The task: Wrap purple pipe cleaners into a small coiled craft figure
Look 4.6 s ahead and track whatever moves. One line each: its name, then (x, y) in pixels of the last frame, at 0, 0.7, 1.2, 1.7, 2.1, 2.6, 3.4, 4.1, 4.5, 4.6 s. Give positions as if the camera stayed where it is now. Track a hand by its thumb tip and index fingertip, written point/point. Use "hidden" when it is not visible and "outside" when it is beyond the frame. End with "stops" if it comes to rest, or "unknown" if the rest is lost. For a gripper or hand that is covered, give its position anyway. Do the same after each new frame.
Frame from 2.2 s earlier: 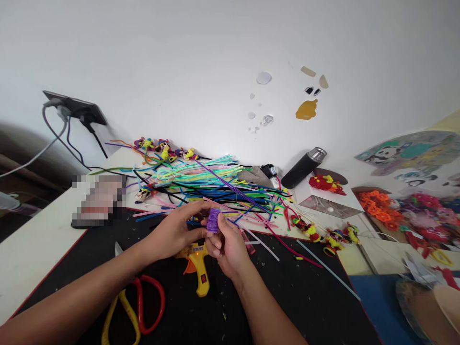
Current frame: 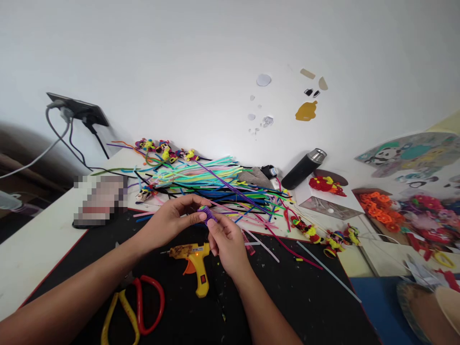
left hand: (209, 215)/(212, 205) (208, 214)/(210, 210) (213, 215)/(210, 214) (214, 216)/(208, 216) (211, 211)/(208, 207) (209, 210)/(209, 205) (212, 226)/(216, 203) stops
right hand: (208, 218)/(204, 220) (207, 219)/(201, 223) (210, 219)/(205, 219) (211, 218)/(204, 219) (210, 217)/(204, 218) (211, 216)/(207, 226) (214, 216)/(214, 231) stops

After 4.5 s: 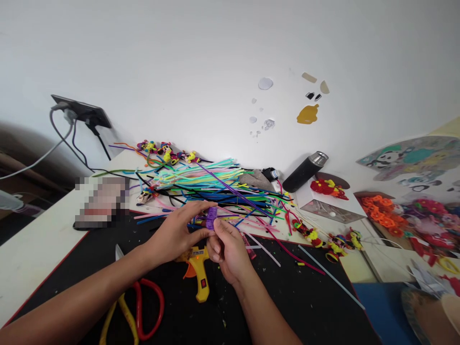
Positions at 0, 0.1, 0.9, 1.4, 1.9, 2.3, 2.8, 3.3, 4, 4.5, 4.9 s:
right hand: (217, 218)/(215, 235) (217, 218)/(215, 235) (218, 216)/(205, 230) (219, 216)/(213, 234) (218, 216)/(210, 233) (218, 217)/(207, 232) (219, 216)/(206, 230) stops

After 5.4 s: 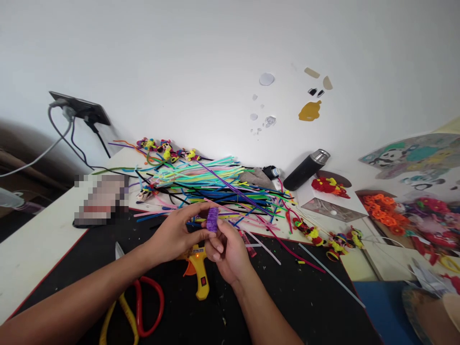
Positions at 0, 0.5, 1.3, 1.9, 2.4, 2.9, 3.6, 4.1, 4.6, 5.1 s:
purple pipe cleaner coil: (212, 219) (211, 218) (203, 220) (202, 221) (204, 222) (209, 221) (209, 220) (207, 220) (207, 222) (202, 228)
left hand: (215, 229)/(217, 208) (213, 229)/(215, 206) (207, 224)/(206, 223) (207, 219)/(207, 223) (203, 219)/(209, 220) (207, 218)/(214, 213) (208, 212)/(211, 210) (210, 214)/(204, 215) (210, 215)/(205, 218) (210, 221)/(200, 222)
right hand: (218, 216)/(203, 226) (215, 217)/(208, 231) (207, 222)/(196, 234) (202, 224)/(195, 237) unknown

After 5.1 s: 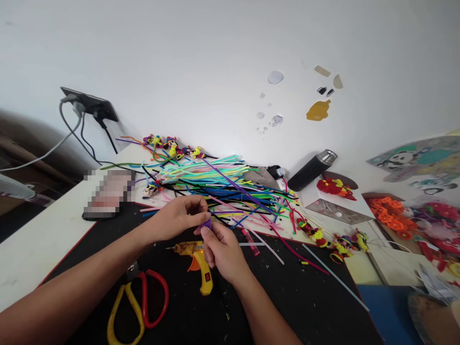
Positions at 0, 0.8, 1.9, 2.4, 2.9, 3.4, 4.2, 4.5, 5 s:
purple pipe cleaner coil: (207, 225) (211, 218) (213, 221) (214, 220) (215, 218) (216, 218) (214, 217) stops
left hand: (215, 218)/(205, 219) (211, 236)/(220, 210) (214, 231)/(225, 209) (215, 232)/(224, 207) (216, 231)/(225, 205) (216, 231)/(226, 206) (216, 225)/(226, 206) stops
right hand: (202, 225)/(196, 234) (207, 220)/(204, 231) (217, 215)/(214, 236) (220, 215)/(214, 234) (222, 213)/(211, 231) (221, 213)/(212, 229) (221, 213)/(218, 232) stops

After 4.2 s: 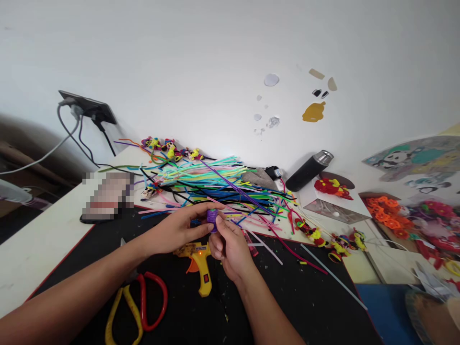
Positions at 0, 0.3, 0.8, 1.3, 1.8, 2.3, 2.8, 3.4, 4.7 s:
left hand: (215, 226)/(225, 207) (216, 225)/(225, 205) (217, 224)/(225, 205) (218, 238)/(226, 202) (217, 228)/(221, 203) (215, 230)/(222, 204) (217, 228)/(222, 202) (215, 226)/(218, 199) (217, 228)/(221, 202)
right hand: (219, 214)/(216, 233) (220, 214)/(216, 232) (218, 215)/(216, 231) (223, 212)/(221, 232) (221, 213)/(218, 232) (217, 217)/(214, 222) (222, 214)/(217, 231) stops

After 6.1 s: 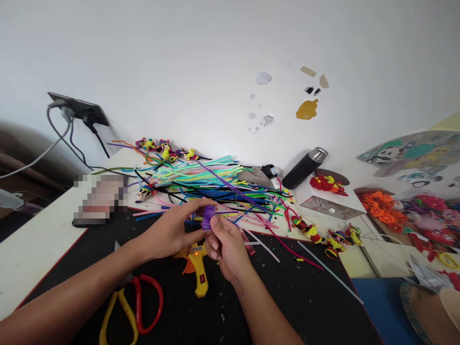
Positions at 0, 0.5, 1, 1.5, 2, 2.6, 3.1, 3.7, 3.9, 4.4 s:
right hand: (214, 215)/(212, 231) (213, 216)/(204, 226) (221, 211)/(208, 231) (213, 216)/(211, 228) (212, 217)/(209, 228) (216, 214)/(209, 232) (219, 211)/(212, 233) (216, 212)/(211, 231) (216, 213)/(209, 231) (219, 212)/(214, 231)

